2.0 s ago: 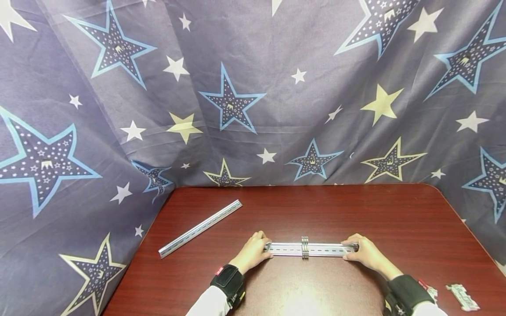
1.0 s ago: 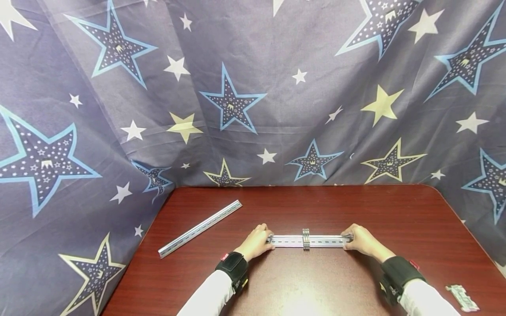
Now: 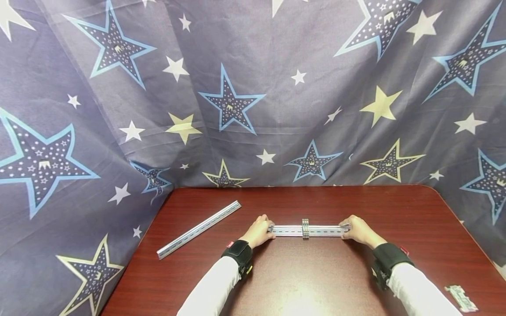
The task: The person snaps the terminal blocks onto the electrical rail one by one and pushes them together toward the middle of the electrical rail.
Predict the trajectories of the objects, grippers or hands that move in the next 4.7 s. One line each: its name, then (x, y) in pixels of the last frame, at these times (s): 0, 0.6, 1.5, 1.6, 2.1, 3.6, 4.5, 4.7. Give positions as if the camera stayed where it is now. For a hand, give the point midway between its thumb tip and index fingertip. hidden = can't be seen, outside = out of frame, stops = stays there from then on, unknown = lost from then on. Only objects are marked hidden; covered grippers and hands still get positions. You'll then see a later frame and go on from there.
metal rail with mounted terminal blocks: (308, 231) (307, 225) (306, 220) stops
left hand: (265, 231) (264, 225) (265, 219) (264, 219) (265, 218) (209, 218) (185, 231) (185, 233)
right hand: (331, 232) (328, 225) (328, 221) (328, 220) (328, 219) (335, 230) (342, 246) (342, 247)

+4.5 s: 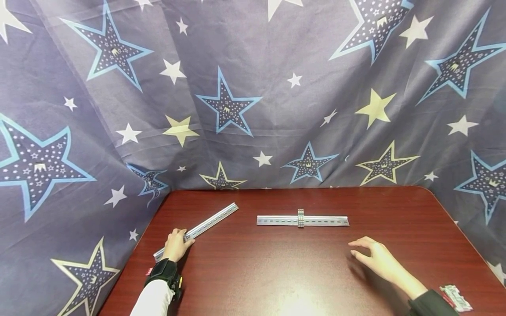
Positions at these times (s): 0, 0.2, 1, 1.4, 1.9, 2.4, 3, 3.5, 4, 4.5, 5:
long slotted metal rail: (197, 231) (197, 231) (196, 232) (203, 226) (221, 219) (239, 220) (263, 227) (280, 239) (286, 249) (290, 253) (292, 256)
left hand: (182, 234) (182, 235) (182, 239) (188, 233) (204, 226) (220, 225) (241, 230) (256, 239) (262, 248) (265, 252) (269, 255)

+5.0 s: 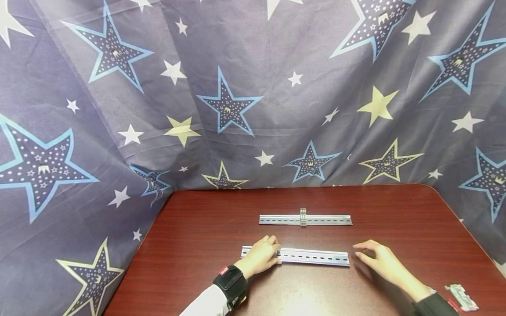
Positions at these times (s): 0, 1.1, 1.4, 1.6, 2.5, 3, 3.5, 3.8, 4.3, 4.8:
long slotted metal rail: (295, 255) (295, 257) (295, 257) (295, 257) (294, 257) (294, 257) (298, 258) (303, 256) (307, 254) (310, 253)
left hand: (271, 254) (271, 257) (271, 255) (268, 253) (250, 254) (249, 255) (251, 257) (255, 255) (260, 254) (263, 252)
right hand: (344, 248) (342, 250) (337, 252) (333, 252) (322, 256) (323, 257) (325, 257) (329, 257) (334, 256) (338, 254)

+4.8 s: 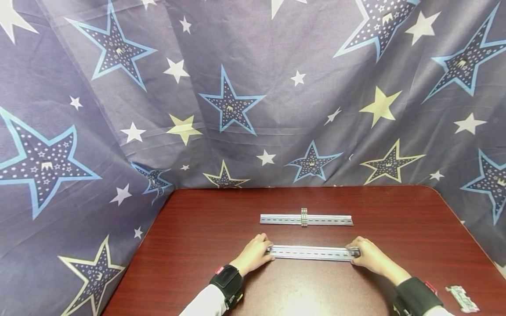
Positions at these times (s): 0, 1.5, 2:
right hand: (338, 254) (361, 248) (389, 257)

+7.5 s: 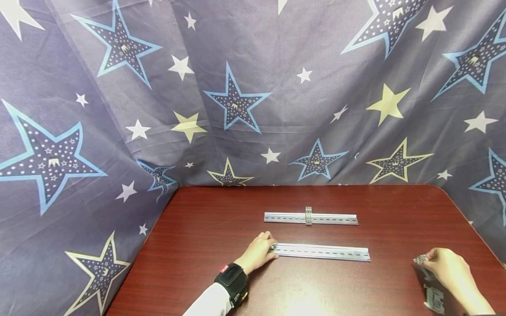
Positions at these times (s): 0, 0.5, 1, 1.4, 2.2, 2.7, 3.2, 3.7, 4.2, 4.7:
gray terminal block: (424, 266) (398, 253) (379, 246) (362, 243) (332, 243) (319, 245) (307, 247) (296, 248) (292, 249) (291, 251)
right hand: (412, 260) (388, 248) (369, 241) (352, 238) (323, 238) (311, 240) (300, 241) (288, 242) (284, 243) (283, 244)

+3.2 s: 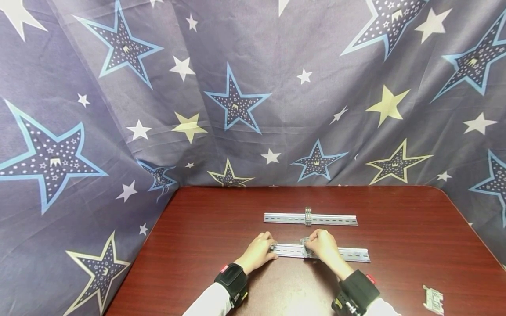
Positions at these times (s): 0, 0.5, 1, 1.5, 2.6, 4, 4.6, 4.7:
gray terminal block: (307, 248) (296, 249) (292, 250) stops
right hand: (299, 242) (288, 243) (284, 244) (283, 245) (281, 243) (278, 241) (281, 238) (283, 237)

